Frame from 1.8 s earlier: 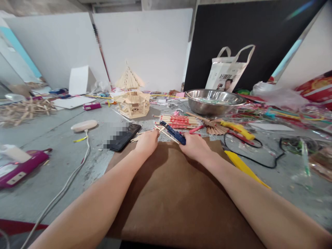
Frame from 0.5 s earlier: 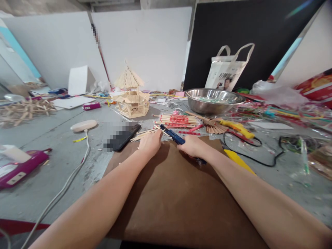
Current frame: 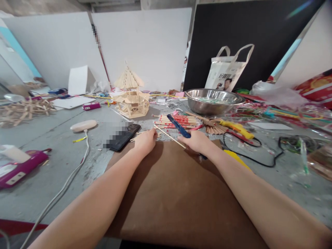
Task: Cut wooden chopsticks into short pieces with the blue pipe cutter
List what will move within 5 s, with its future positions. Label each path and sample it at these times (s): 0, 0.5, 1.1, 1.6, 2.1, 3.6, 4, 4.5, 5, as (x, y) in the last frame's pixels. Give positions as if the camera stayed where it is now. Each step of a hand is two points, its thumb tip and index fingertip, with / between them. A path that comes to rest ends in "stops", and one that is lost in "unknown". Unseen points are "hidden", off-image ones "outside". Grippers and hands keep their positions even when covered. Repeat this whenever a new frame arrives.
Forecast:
blue pipe cutter: (185, 133) (188, 134) (188, 133) (188, 133) (188, 133) (188, 133) (188, 133) (189, 135) (189, 116)
wooden chopstick: (170, 136) (170, 137) (170, 137) (172, 123) (172, 124) (177, 121) (173, 122) (164, 118) (167, 120)
short chopstick piece: hidden (162, 131) (165, 140) (168, 141) (169, 142) (171, 141) (170, 140) (162, 136) (166, 138)
left hand: (157, 135)/(155, 136) (163, 132)/(162, 134) (167, 136)/(164, 140) (171, 139)/(171, 140) (171, 142)/(172, 143) (174, 143)/(173, 148) (171, 141)/(171, 146) (164, 135)/(164, 140) (170, 137)/(169, 140)
right hand: (178, 138)/(185, 139) (183, 137)/(190, 129) (185, 148)/(183, 149) (173, 144)/(171, 144) (173, 145)/(171, 148) (173, 137)/(172, 138) (178, 133)/(176, 133) (196, 142)/(195, 138) (186, 133)/(184, 132)

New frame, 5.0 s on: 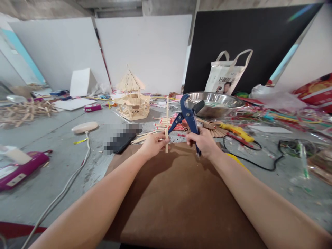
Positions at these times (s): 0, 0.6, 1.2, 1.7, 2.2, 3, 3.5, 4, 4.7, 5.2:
blue pipe cutter: (189, 119) (187, 122) (179, 134) (177, 137) (178, 139) (180, 142) (180, 143) (180, 145) (180, 145) (186, 142)
wooden chopstick: (168, 123) (174, 125) (167, 118) (171, 120) (171, 120) (171, 128) (171, 130) (171, 131) (164, 137) (155, 134)
short chopstick piece: (166, 140) (171, 144) (155, 129) (156, 129) (156, 130) hidden hidden hidden hidden (154, 138)
left hand: (170, 140)/(170, 142) (173, 142)/(172, 147) (155, 134)/(154, 136) (155, 137)/(156, 135) (155, 138)/(155, 138) (158, 141)/(157, 143) (159, 142)/(158, 144) (158, 143)/(158, 144) (157, 142)/(157, 144) (158, 134)/(158, 137)
right hand: (186, 136)/(184, 135) (184, 142)/(181, 137) (184, 144)/(183, 130) (183, 146)/(180, 138) (182, 146)/(181, 141) (177, 147)/(183, 147) (177, 149)/(183, 148) (176, 136)/(185, 156) (176, 136)/(183, 152) (185, 131)/(185, 148)

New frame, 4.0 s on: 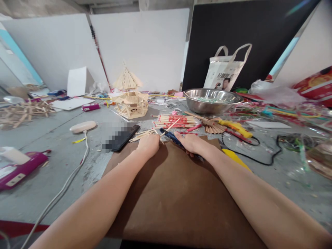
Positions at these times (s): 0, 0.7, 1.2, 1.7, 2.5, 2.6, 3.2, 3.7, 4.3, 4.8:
wooden chopstick: (169, 128) (163, 135) (154, 132) hidden hidden hidden hidden hidden hidden hidden
left hand: (156, 141)/(157, 142) (156, 140)/(155, 142) (156, 132)/(157, 134) (153, 135)/(152, 138) (152, 135)/(151, 137) (153, 135)/(152, 138) (157, 138)/(158, 139) (155, 136)/(154, 139) (165, 142)/(163, 143) (152, 138)/(156, 137)
right hand: (174, 133)/(183, 152) (175, 133)/(182, 149) (183, 128)/(184, 145) (177, 146)/(184, 135) (175, 142)/(174, 137) (173, 144)/(172, 140) (172, 145)/(171, 144) (183, 132)/(181, 133) (186, 121)/(185, 121) (184, 120)/(184, 120)

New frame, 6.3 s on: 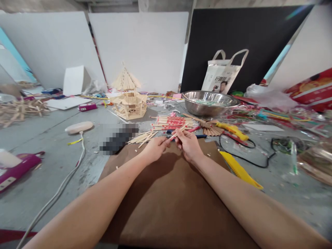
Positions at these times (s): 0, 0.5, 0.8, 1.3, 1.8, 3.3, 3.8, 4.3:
wooden chopstick: (177, 133) (177, 135) (190, 130) (201, 123) hidden (188, 128) (182, 131) (177, 132)
wooden chopstick: (178, 134) (178, 136) (191, 132) (201, 125) hidden hidden hidden hidden
red and clear chopstick wrapper: (176, 135) (176, 136) (178, 137) (170, 135) (199, 150) hidden hidden hidden
short chopstick piece: hidden hidden hidden hidden hidden (159, 127) (170, 140) (171, 146)
left hand: (172, 140)/(169, 148) (172, 142)/(170, 149) (168, 142)/(166, 149) (164, 137)/(162, 143) (181, 156)/(192, 148) (163, 137)/(162, 138) (171, 153)/(170, 152) (172, 152)/(173, 153)
right hand: (177, 129)/(173, 135) (185, 125)/(179, 130) (211, 117)/(204, 123) (202, 117)/(193, 124) unknown

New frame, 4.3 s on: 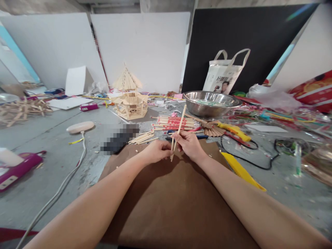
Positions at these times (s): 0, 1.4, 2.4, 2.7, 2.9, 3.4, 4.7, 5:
blue pipe cutter: (182, 140) (182, 140) (184, 141) (185, 130) (184, 121) (191, 113) hidden (194, 119)
wooden chopstick: (178, 133) (174, 133) (168, 125) (166, 125) (164, 124) (166, 126) (170, 128) (170, 127)
short chopstick piece: (172, 147) (172, 148) (165, 142) (164, 140) (163, 140) (165, 142) (167, 143) (168, 143)
left hand: (173, 153)/(174, 154) (175, 153)/(173, 159) (168, 142)/(167, 148) (167, 141)/(167, 145) (167, 139)/(167, 141) (170, 142)/(170, 144) (171, 144)/(172, 148) (171, 145)/(171, 149)
right hand: (174, 135)/(174, 141) (169, 144)/(172, 145) (188, 150)/(191, 150) (188, 138)/(188, 135) (188, 131)/(190, 132) (194, 126)/(192, 129) unknown

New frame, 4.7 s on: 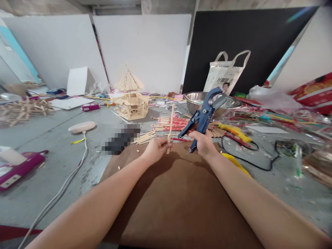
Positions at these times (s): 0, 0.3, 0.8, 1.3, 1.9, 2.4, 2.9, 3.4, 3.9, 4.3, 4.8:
blue pipe cutter: hidden (195, 120) (177, 133) (174, 136) (175, 135) (175, 135) (176, 131) (184, 149) stops
wooden chopstick: (171, 129) (171, 128) (164, 118) (170, 121) (171, 121) (170, 121) (167, 114) (170, 137) (171, 139) stops
short chopstick piece: (169, 144) (169, 143) (153, 129) (153, 129) (154, 129) (154, 129) hidden hidden hidden hidden hidden
left hand: (172, 145)/(173, 148) (172, 145)/(172, 150) (156, 134)/(154, 137) (157, 136)/(156, 136) (156, 137)/(156, 135) (158, 136)/(157, 135) (158, 132)/(156, 133) (162, 144)/(160, 147) stops

